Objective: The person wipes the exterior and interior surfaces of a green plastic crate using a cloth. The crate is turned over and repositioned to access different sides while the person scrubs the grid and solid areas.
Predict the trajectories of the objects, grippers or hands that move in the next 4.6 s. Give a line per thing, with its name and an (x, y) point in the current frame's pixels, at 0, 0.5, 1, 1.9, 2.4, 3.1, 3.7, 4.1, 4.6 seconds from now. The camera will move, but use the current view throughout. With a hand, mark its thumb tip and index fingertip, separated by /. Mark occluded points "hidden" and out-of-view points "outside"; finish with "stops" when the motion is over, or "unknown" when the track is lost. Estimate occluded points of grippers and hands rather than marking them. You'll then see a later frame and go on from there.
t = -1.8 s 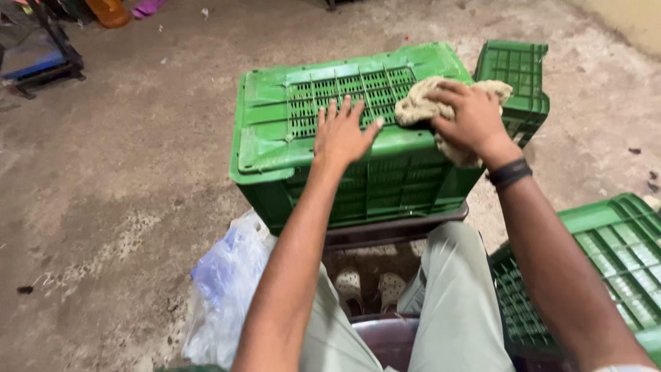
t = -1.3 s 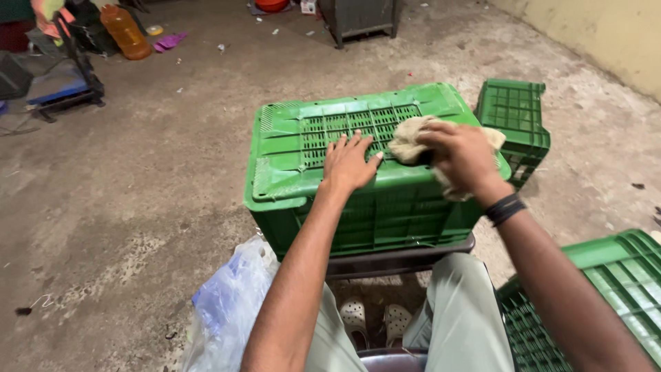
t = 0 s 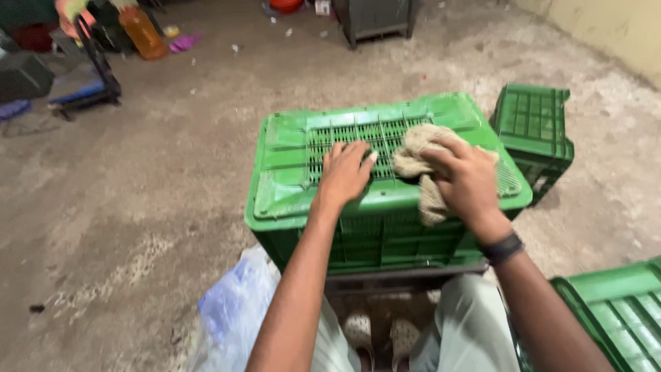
beige cleaning cloth: (432, 160) (399, 165) (471, 152) (364, 160) (362, 163) (286, 119) (458, 101) (346, 138) (475, 154)
left hand: (375, 156)/(369, 144) (374, 150)/(370, 144) (375, 146)/(368, 145) (270, 151)/(272, 146) (240, 146)/(260, 135) (261, 150)/(257, 140) (261, 149)/(267, 151) (249, 148)/(260, 149) (269, 150)/(267, 149)
right hand: (431, 170)/(425, 148) (402, 178)/(391, 157) (475, 163)/(468, 145) (356, 187)/(345, 167) (366, 179)/(355, 157) (294, 119)/(279, 115) (465, 100)/(460, 87) (323, 156)/(311, 149) (489, 164)/(484, 135)

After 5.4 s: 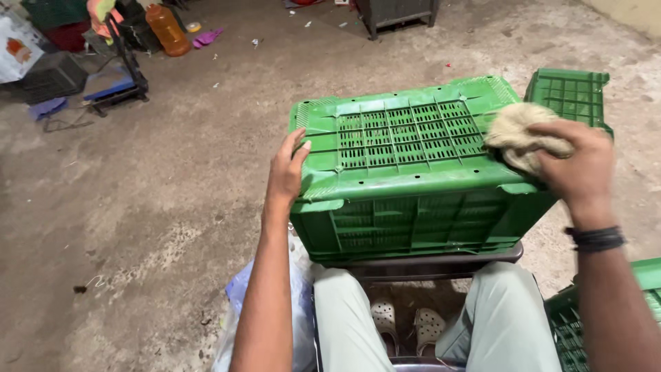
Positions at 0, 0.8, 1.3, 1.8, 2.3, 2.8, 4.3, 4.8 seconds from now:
beige cleaning cloth: (523, 134) (343, 137) (352, 94) (317, 101) (473, 93) (405, 88) (536, 135) (353, 167)
left hand: (302, 140)/(300, 125) (290, 140)/(299, 137) (296, 138)/(292, 133) (291, 139)/(289, 138) (313, 142)/(304, 138) (327, 142)/(307, 127) (313, 127)/(296, 127) (314, 129)/(297, 131)
right hand: (524, 148)/(527, 128) (360, 157)/(347, 144) (361, 99)/(356, 79) (319, 122)/(307, 111) (478, 106)/(472, 92) (397, 96)/(400, 89) (535, 162)/(526, 153) (363, 197)/(355, 193)

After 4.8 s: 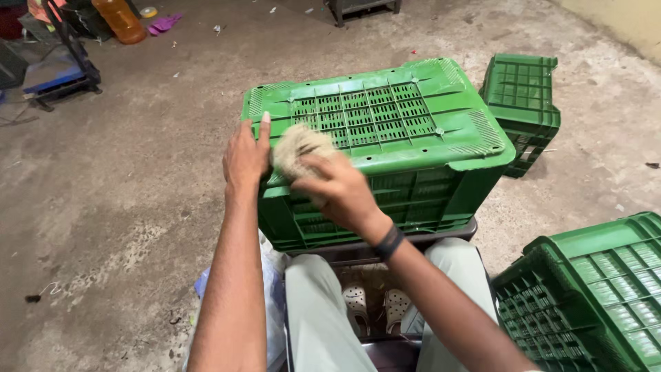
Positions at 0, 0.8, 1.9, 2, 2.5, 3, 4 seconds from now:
beige cleaning cloth: (303, 153) (456, 74) (216, 117) (220, 122) (414, 124) (341, 140) (464, 134)
left hand: (266, 117)/(250, 120) (269, 116)/(260, 118) (220, 123)/(211, 120) (201, 126)/(203, 126) (216, 125)/(239, 125) (241, 123)/(253, 133) (253, 126)/(251, 133)
right hand: (315, 183)/(305, 179) (472, 71)/(465, 55) (221, 129)/(210, 122) (223, 146)/(217, 138) (422, 150)/(409, 144) (343, 172)/(327, 157) (466, 170)/(457, 153)

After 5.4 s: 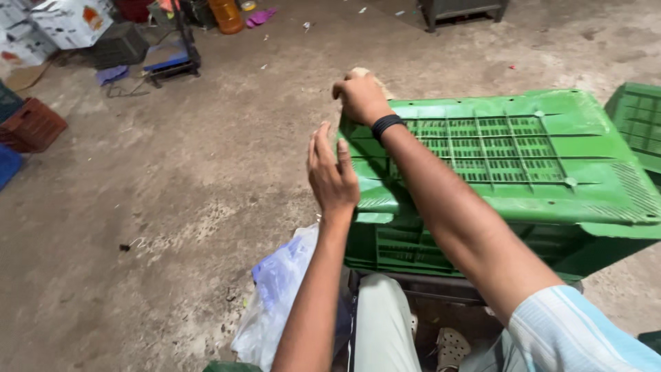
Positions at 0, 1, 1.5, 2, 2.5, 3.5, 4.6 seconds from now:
beige cleaning cloth: (364, 81) (477, 170) (321, 139) (354, 87) (368, 176) (464, 210) outside
large green plastic crate: (485, 188) (479, 201) (482, 190) (452, 187) (488, 198) (487, 205) (488, 197)
left hand: (339, 139)/(326, 121) (287, 149)/(317, 139) (302, 146)/(308, 134) (301, 145)/(290, 128) (304, 158)/(297, 131) (378, 160)/(371, 162) (447, 157)/(438, 140)
right hand: (342, 93)/(336, 95) (484, 197)/(473, 171) (323, 161)/(312, 149) (334, 112)/(331, 106) (366, 213)/(348, 200) (445, 246)/(432, 216) outside

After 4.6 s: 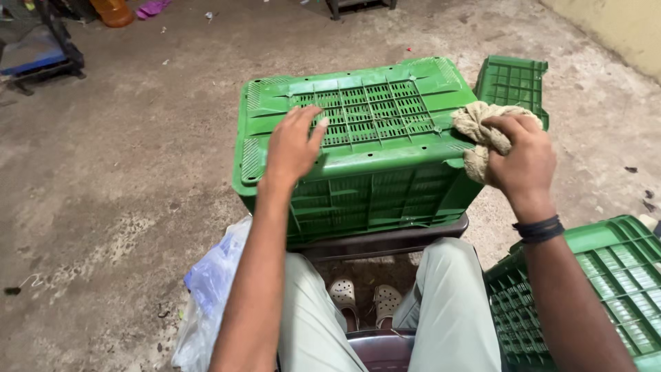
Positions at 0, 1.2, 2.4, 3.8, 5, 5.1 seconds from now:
beige cleaning cloth: (487, 132) (437, 87) (385, 117) (418, 107) (543, 125) (553, 126)
left hand: (322, 121)/(316, 108) (366, 126)/(357, 118) (323, 99)/(322, 101) (311, 121)/(312, 108) (355, 120)/(337, 101) (298, 115)/(282, 100)
right hand: (494, 142)/(487, 122) (442, 100)/(436, 82) (400, 143)/(384, 125) (418, 128)/(406, 109) (598, 168)/(598, 146) (554, 144)/(551, 123)

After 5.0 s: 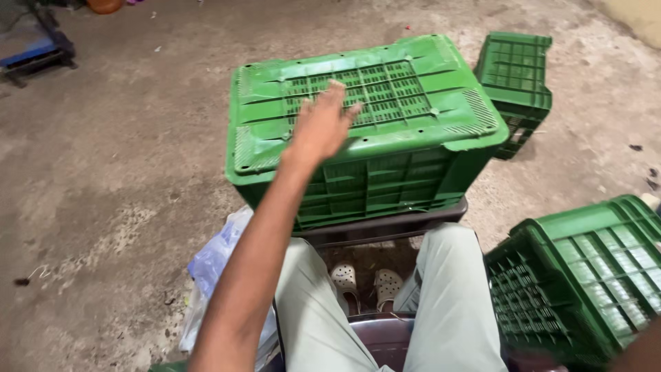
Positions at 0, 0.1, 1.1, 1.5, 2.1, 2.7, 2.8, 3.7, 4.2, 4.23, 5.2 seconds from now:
beige cleaning cloth: (559, 104) (570, 106) (458, 77) (272, 92) (388, 41) (303, 84) (302, 102) (360, 86) (439, 72) (453, 68) (406, 81)
large green plastic crate: (359, 132) (359, 132) (370, 135) (363, 125) (355, 130) (374, 130) (373, 132) (367, 132) stops
left hand: (359, 104)/(341, 84) (300, 99)/(284, 85) (259, 97)/(258, 89) (240, 88)/(248, 75) (260, 98)/(240, 83) (270, 95)/(247, 79) (277, 98)/(250, 79) (281, 99)/(251, 82) (277, 95)/(253, 84) stops
right hand: (618, 150)/(619, 126) (570, 125)/(569, 102) (469, 89)/(460, 69) (270, 133)/(256, 125) (389, 52)/(381, 36) (301, 110)/(283, 98) (311, 124)/(289, 111) (361, 113)/(345, 97) (449, 85)/(439, 77) (452, 83)/(443, 76) (411, 108)/(402, 100)

